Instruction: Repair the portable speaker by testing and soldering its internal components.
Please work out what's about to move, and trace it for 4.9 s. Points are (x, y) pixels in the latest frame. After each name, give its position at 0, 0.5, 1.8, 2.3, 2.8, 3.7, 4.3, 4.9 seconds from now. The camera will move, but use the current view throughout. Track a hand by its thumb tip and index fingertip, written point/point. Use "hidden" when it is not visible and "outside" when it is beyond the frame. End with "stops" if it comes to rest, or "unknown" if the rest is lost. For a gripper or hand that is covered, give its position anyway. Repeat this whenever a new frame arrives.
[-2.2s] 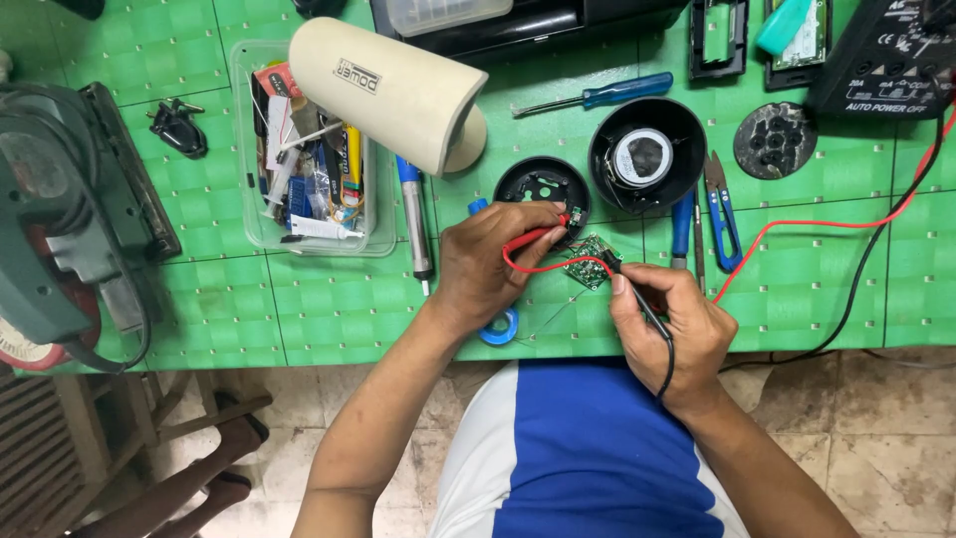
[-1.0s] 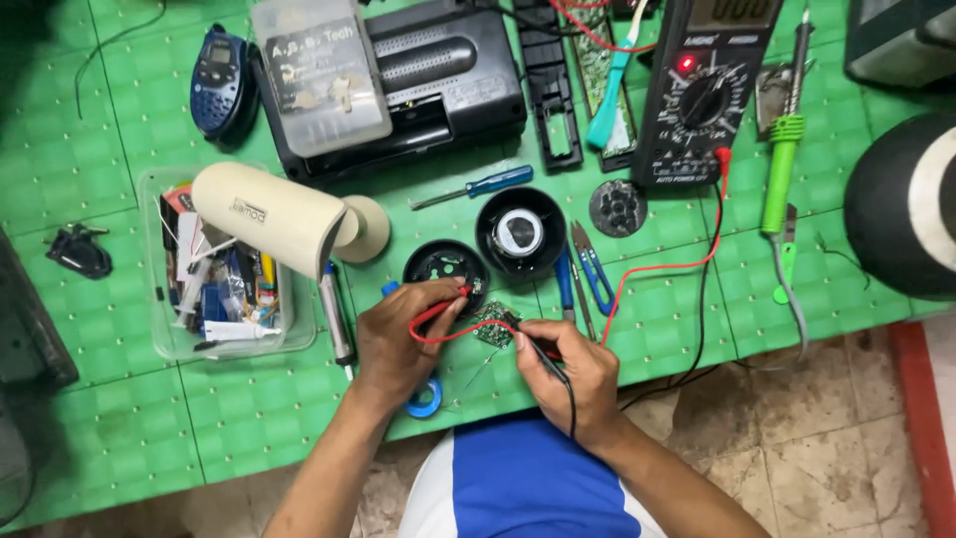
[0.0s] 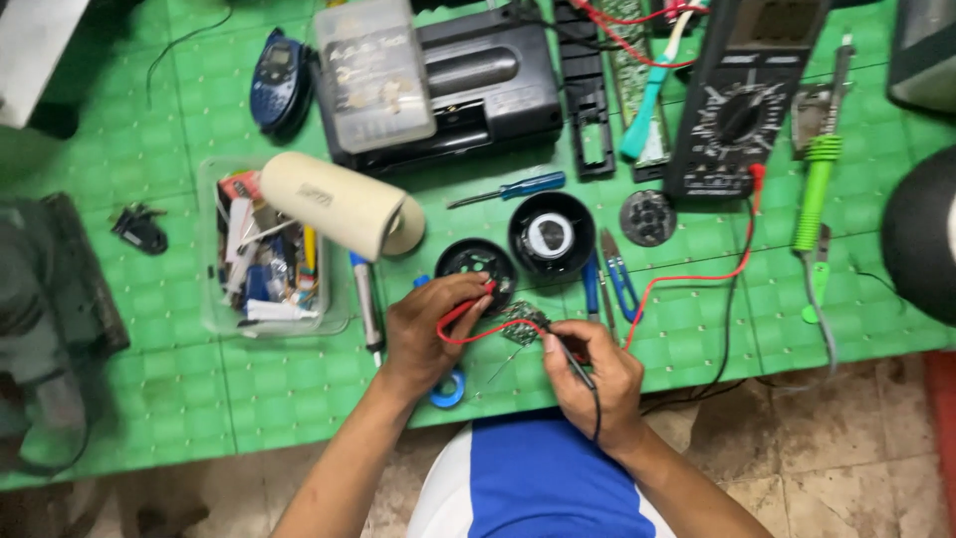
red test probe: (466, 303) (480, 321) (663, 358) (704, 310) (699, 286) (692, 284) stops
black test probe: (569, 357) (591, 363) (694, 349) (730, 317) (725, 303) (721, 323) (718, 337) (718, 337)
black digital multimeter: (742, 93) (742, 93) (742, 93) (742, 93) (742, 93) (742, 93) (725, 115) (729, 113)
left hand: (487, 297)/(484, 293) (470, 360)/(495, 325) (621, 417)/(669, 347) (618, 434)/(662, 386) (461, 464)/(471, 450) (334, 390)/(322, 379) (335, 387)/(324, 379) (342, 380)/(330, 369)
right hand: (549, 340)/(558, 327) (564, 360)/(571, 345) (662, 384)/(687, 334) (712, 320)/(713, 295) (715, 304)/(708, 284) (710, 304)/(721, 293) (709, 158)/(744, 151) (708, 148)/(739, 142)

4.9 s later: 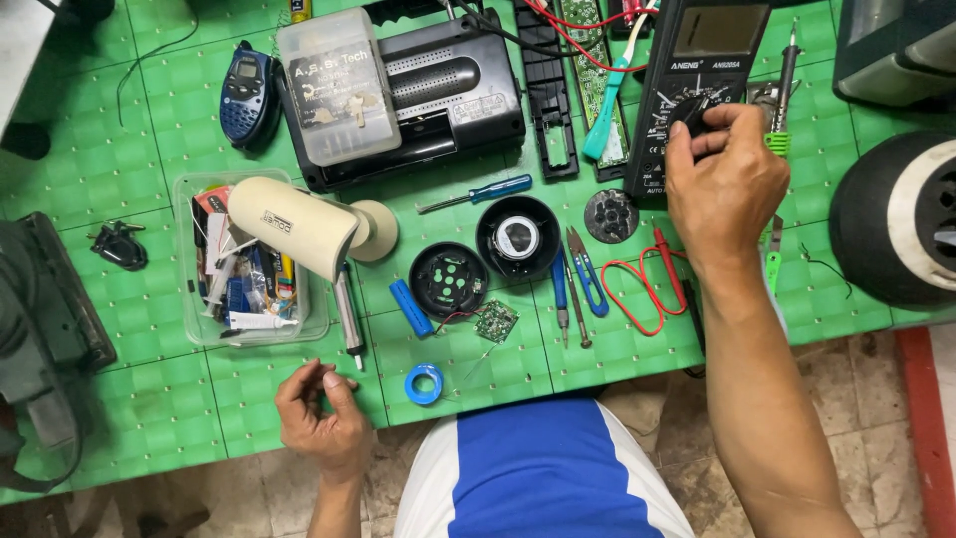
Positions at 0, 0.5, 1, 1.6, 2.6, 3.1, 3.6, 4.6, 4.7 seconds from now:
black digital multimeter: (699, 91) (695, 91) (697, 91) (690, 91) (693, 81) (687, 83) (701, 84) (669, 116) (669, 116)
left hand: (326, 375)/(313, 364) (331, 371)/(318, 359) (333, 371)/(320, 357) (333, 371)/(319, 356) (320, 373)/(305, 359) (287, 391)/(275, 379) (288, 389)/(278, 379) (284, 391)/(272, 378) (280, 389)/(270, 376)
right hand: (680, 127)/(709, 120) (684, 131)/(708, 121) (687, 134)/(707, 121) (684, 134)/(703, 119) (686, 129)/(702, 110) (682, 120)/(708, 111) (632, 139)/(773, 65) (683, 249)/(692, 234) (654, 314)/(661, 302)

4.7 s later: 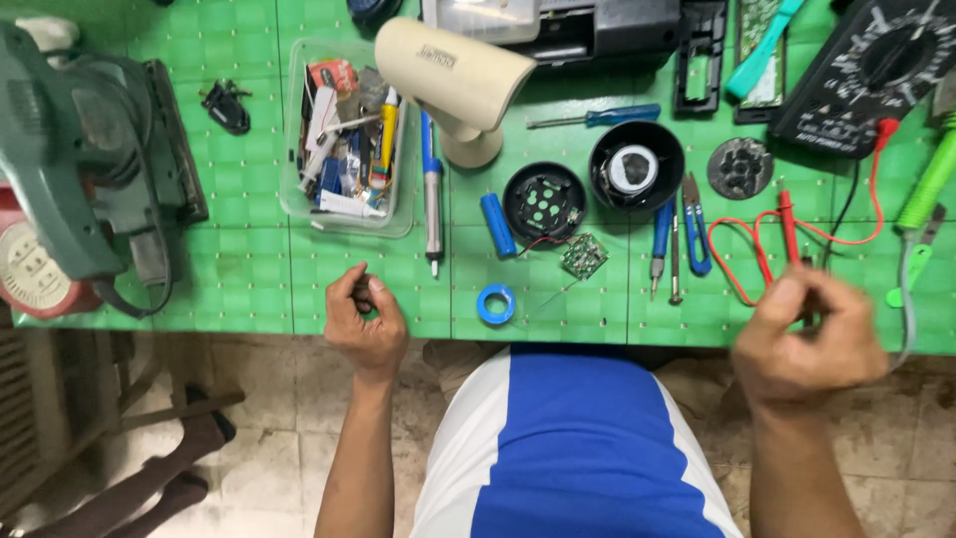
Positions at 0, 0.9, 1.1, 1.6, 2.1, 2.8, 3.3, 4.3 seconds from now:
blue solder wire spool: (496, 305) (496, 305) (496, 305) hidden hidden hidden hidden (384, 302)
left hand: (368, 281)/(361, 267) (456, 318)/(441, 305) (554, 322)/(539, 292) (541, 284)/(537, 282) (578, 318)/(577, 318) (569, 317)/(563, 332) (551, 307)/(551, 322) (399, 268)/(400, 265)
right hand: (799, 279)/(804, 270) (725, 303)/(718, 307) (716, 304)/(711, 309) (717, 296)/(713, 300) (575, 357)/(589, 312) (607, 321)/(615, 319) (628, 314)/(633, 313) outside

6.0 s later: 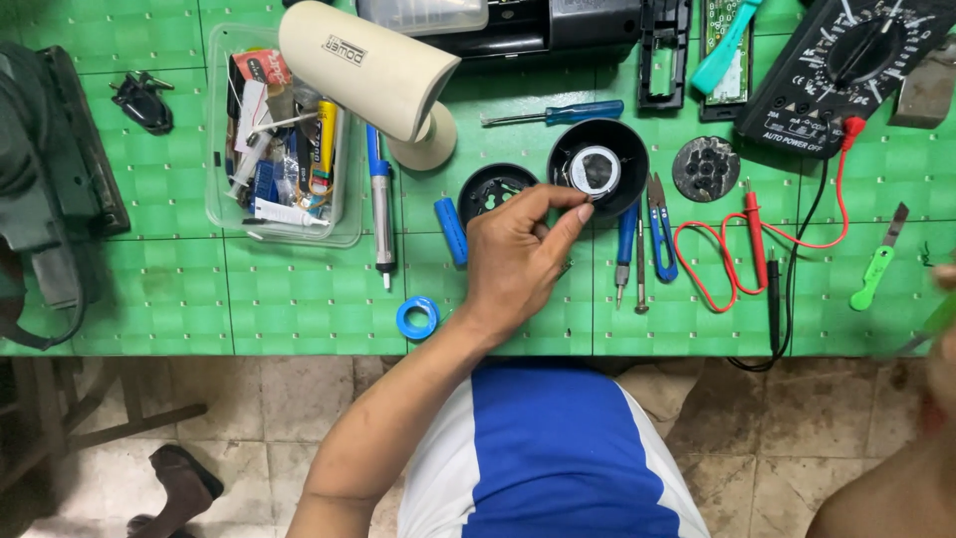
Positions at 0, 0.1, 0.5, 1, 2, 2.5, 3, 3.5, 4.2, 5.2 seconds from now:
green soldering iron: hidden hidden (726, 282) (687, 275) (680, 268) (680, 268) (681, 269) (683, 268) (685, 265) (704, 275)
left hand: (585, 208)/(585, 203) (581, 199)/(579, 198) (576, 185)/(578, 187) (575, 186)/(573, 187) (578, 186)/(579, 186) (580, 187)/(581, 188) (580, 187)/(581, 188) (578, 186)/(581, 189) (578, 186)/(582, 191) (576, 178)/(582, 186)

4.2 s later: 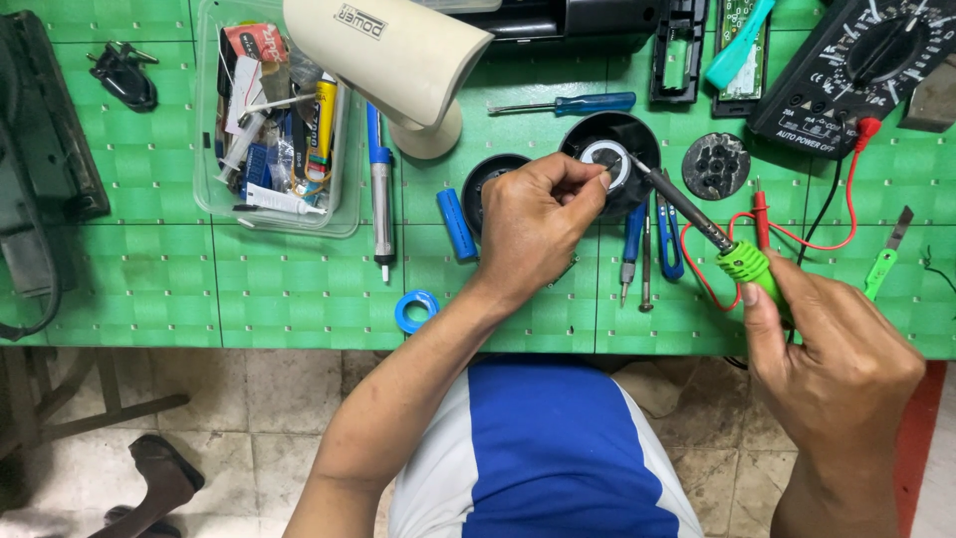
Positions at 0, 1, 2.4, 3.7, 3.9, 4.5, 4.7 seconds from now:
green soldering iron: (744, 263) (745, 269) outside (739, 239) (739, 238) (774, 242) outside
right hand: (756, 276)/(767, 256) (760, 281)/(766, 259) outside (752, 262)/(765, 231) (753, 260)/(763, 229) (793, 269)/(814, 236) outside

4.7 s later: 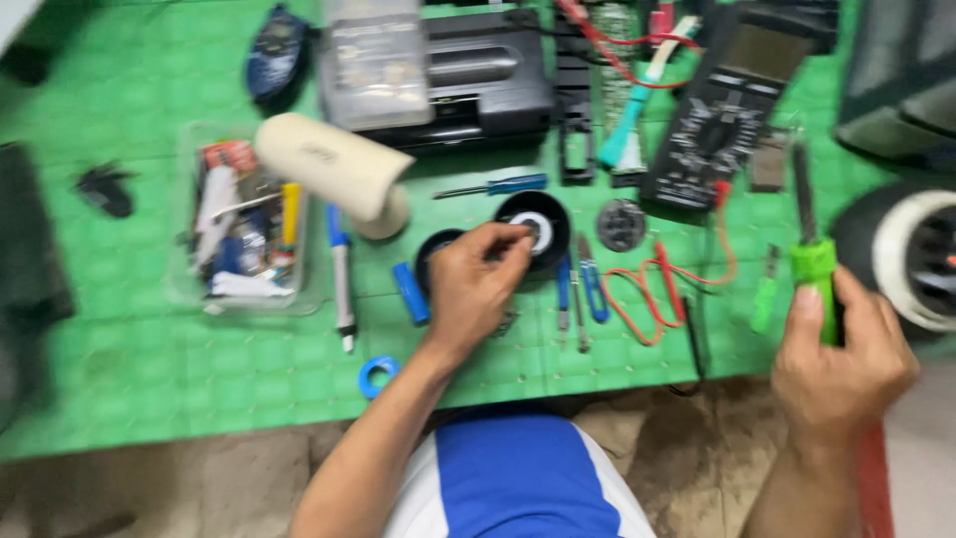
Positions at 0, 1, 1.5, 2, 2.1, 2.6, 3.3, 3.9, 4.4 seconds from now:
green soldering iron: (813, 260) (731, 309) (691, 313) (659, 311) (659, 311) (658, 314) (658, 313) (649, 309) (651, 308)
left hand: (527, 241)/(529, 234) (549, 241)/(548, 234) (544, 240)/(539, 235) (539, 235)/(539, 233) (538, 234)/(540, 233) (545, 238)/(544, 225) (547, 236)/(542, 238) (547, 242)/(543, 244) (549, 243)/(544, 248)
right hand: (813, 288)/(833, 269) (745, 328)/(760, 309) (705, 328)/(715, 314) (669, 327)/(685, 320) (668, 325)/(684, 319) (675, 332)/(680, 315) (667, 332)/(686, 326) (656, 326)/(675, 324) (658, 324)/(675, 321)

